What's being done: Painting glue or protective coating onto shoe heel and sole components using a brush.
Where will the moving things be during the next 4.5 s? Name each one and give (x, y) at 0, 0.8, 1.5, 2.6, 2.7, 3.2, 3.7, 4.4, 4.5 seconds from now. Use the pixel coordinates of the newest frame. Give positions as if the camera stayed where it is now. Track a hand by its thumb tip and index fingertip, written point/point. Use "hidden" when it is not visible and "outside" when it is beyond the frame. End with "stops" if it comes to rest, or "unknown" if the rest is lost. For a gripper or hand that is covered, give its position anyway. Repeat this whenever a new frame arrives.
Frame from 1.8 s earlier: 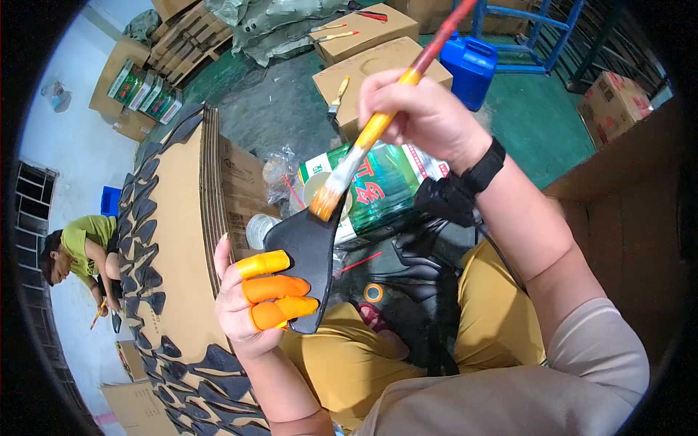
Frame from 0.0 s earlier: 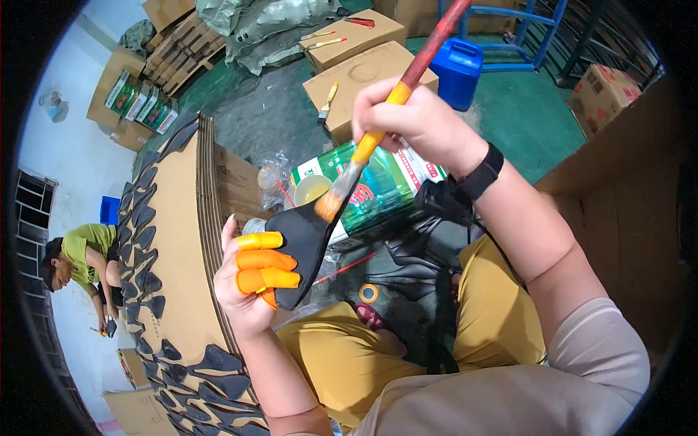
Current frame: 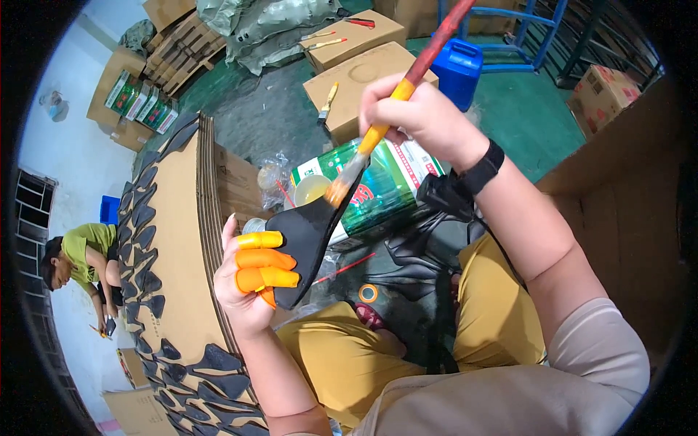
red and yellow long-handled brush: (399, 96) (417, 141) (403, 114) (399, 163) (403, 162) (417, 137) (405, 100) (328, 153) (327, 152)
black two-lobed forked shoe piece: (305, 232) (297, 149) (395, 102) (370, 174) (376, 174) (374, 187) stops
left hand: (294, 270)/(295, 275) (267, 178)/(256, 171) (345, 171)/(320, 127) (347, 239)/(352, 224) (349, 232)/(354, 217) (364, 217)/(367, 210) (376, 239)/(378, 231) (371, 266)/(375, 259) (371, 266)/(375, 258)
right hand: (373, 114)/(372, 129) (401, 131)/(406, 133) (393, 115)/(400, 96) (399, 162)/(402, 145) (403, 162)/(405, 145) (410, 136)/(419, 126) (373, 105)/(364, 111) (313, 180)/(318, 176) (313, 180)/(317, 176)

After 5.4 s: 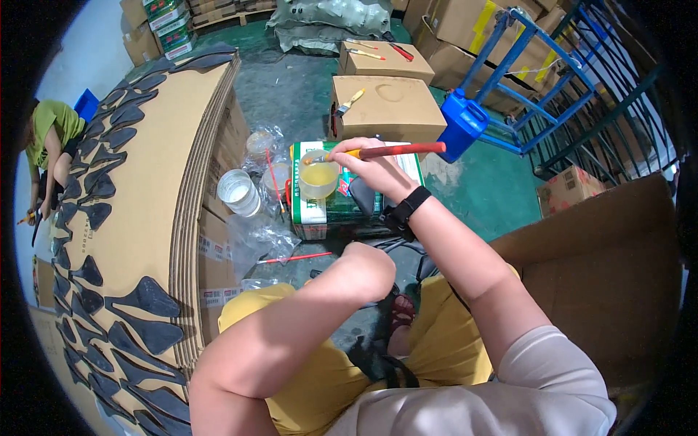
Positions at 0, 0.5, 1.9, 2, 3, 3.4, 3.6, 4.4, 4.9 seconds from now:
red and yellow long-handled brush: (376, 153) (384, 160) (436, 215) (442, 214) (457, 210) (451, 204) (444, 185) (465, 193) (411, 184)
left hand: (370, 285)/(375, 279) (382, 291)/(383, 287) (359, 262)/(369, 248) (356, 260)/(366, 246) (345, 208)/(346, 202) (345, 218)/(350, 204) (347, 213)/(353, 206) (353, 207)/(353, 205) (348, 205)/(353, 205)
right hand: (339, 160)/(334, 160) (364, 151)/(359, 157) (413, 205)/(409, 209) (417, 208)/(412, 211) (432, 205)/(427, 208) (426, 200)/(420, 204) (422, 179)/(416, 181) (440, 185)/(433, 191) (387, 183)/(390, 187)

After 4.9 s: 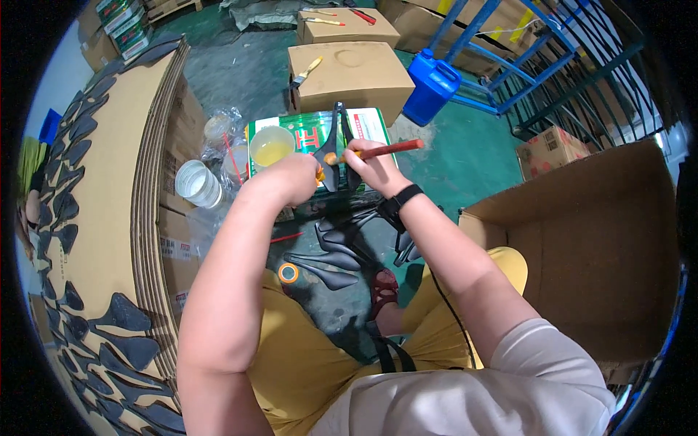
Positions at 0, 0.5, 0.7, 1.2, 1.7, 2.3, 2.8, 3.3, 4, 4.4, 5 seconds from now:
red and yellow long-handled brush: (373, 153) (390, 161) (376, 165) (376, 160) (370, 166) (366, 177) (372, 186) (378, 158) (395, 183) (403, 181) (430, 149)
left hand: (303, 184)/(311, 182) (272, 170)/(282, 152) (269, 172)/(281, 153) (262, 176)/(278, 154) (265, 181)/(272, 162) (266, 184)/(272, 165) (264, 184)/(275, 164) (266, 184)/(276, 164) (264, 186)/(271, 164) (259, 181)/(270, 158) (265, 166)/(266, 149)
right hand: (347, 155)/(350, 158) (358, 159)/(354, 161) (350, 161)/(350, 164) (353, 157)/(350, 148) (344, 163)/(340, 156) (346, 179)/(340, 171) (352, 190)/(346, 184) (352, 166)/(353, 172) (361, 182)/(365, 189) (370, 182)/(374, 191) (400, 152)/(397, 165)

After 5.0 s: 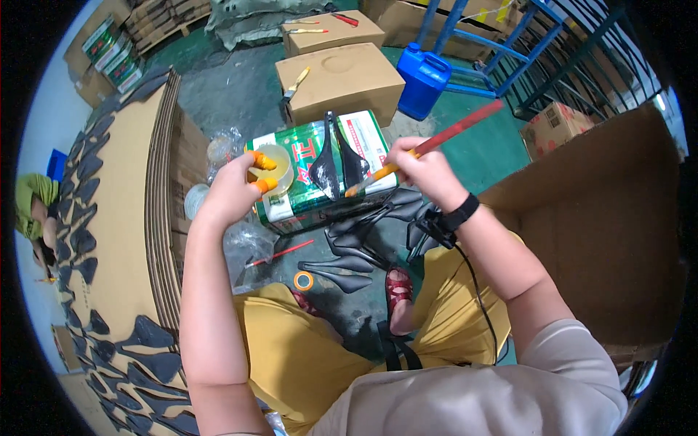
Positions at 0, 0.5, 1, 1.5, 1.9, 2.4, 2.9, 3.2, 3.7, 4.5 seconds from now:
red and yellow long-handled brush: (422, 148) (488, 107) (482, 98) (507, 95) (478, 89) (444, 87) (441, 89) (438, 92) (428, 117) (402, 144)
black two-lobed forked shoe piece: (337, 160) (337, 160) (340, 166) (330, 169) (187, 157) (74, 213) (92, 244) (96, 194) (203, 194) (231, 192)
left hand: (265, 184)/(265, 168) (325, 109)/(317, 100) (330, 118)/(327, 112) (296, 96)/(291, 92) (107, 216)/(116, 207) (121, 272)/(123, 265) (137, 275)/(137, 267) (126, 289)/(120, 282) (108, 233)/(101, 212) (128, 213)/(120, 190)
right hand: (393, 155)/(391, 167) (483, 92)/(470, 89) (488, 88)/(471, 83) (504, 78)/(490, 71) (481, 76)/(469, 67) (442, 71)/(425, 69) (435, 72)/(419, 71) (430, 73)/(418, 70) (392, 104)/(383, 121) (337, 154)/(343, 162)

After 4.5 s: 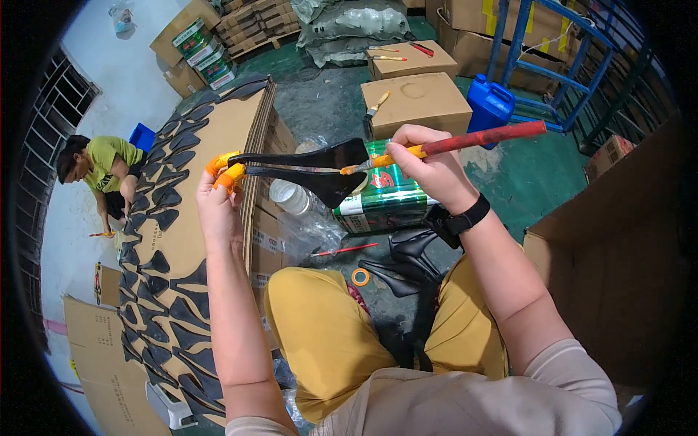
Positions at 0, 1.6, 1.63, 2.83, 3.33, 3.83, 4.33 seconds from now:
red and yellow long-handled brush: (438, 147) (420, 126) (417, 126) (382, 132) (419, 140) (421, 145) (423, 150)
black two-lobed forked shoe piece: (314, 170) (257, 172) (254, 172) (184, 173) (187, 223) (195, 236) (198, 240)
left hand: (230, 169)/(227, 153) (174, 178)/(176, 165) (172, 180)/(173, 168) (227, 229)/(225, 218) (247, 240)/(242, 231) stops
right hand: (390, 149)/(396, 158) (386, 125)/(386, 141) (382, 126)/(383, 142) (354, 129)/(353, 144) (395, 134)/(397, 149) (399, 141)/(400, 153) (402, 144)/(405, 158)

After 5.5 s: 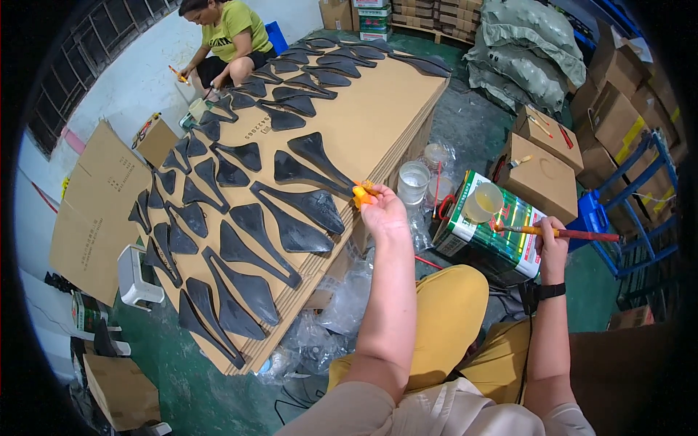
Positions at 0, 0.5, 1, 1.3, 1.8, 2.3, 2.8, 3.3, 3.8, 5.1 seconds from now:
red and yellow long-handled brush: (557, 232) (560, 236) (497, 172) (419, 146) (374, 121) (355, 119) (351, 117) (354, 118) (565, 174) (634, 302)
left hand: (354, 193)/(354, 183) (358, 198)/(360, 190) (360, 203)/(364, 193) (361, 206)/(364, 195) (365, 206)/(368, 196) (364, 210)/(369, 198) (380, 224)/(383, 212) (386, 227)/(391, 219) (419, 217)/(433, 217) (438, 323)/(435, 317)
right hand: (544, 219)/(539, 226) (551, 221)/(544, 232) (470, 159)/(462, 161) (378, 141)/(376, 140) (342, 128)/(342, 131) (327, 130)/(332, 134) (323, 132)/(327, 133) (316, 130)/(317, 129) (545, 149)/(530, 133) (637, 260)/(628, 253)

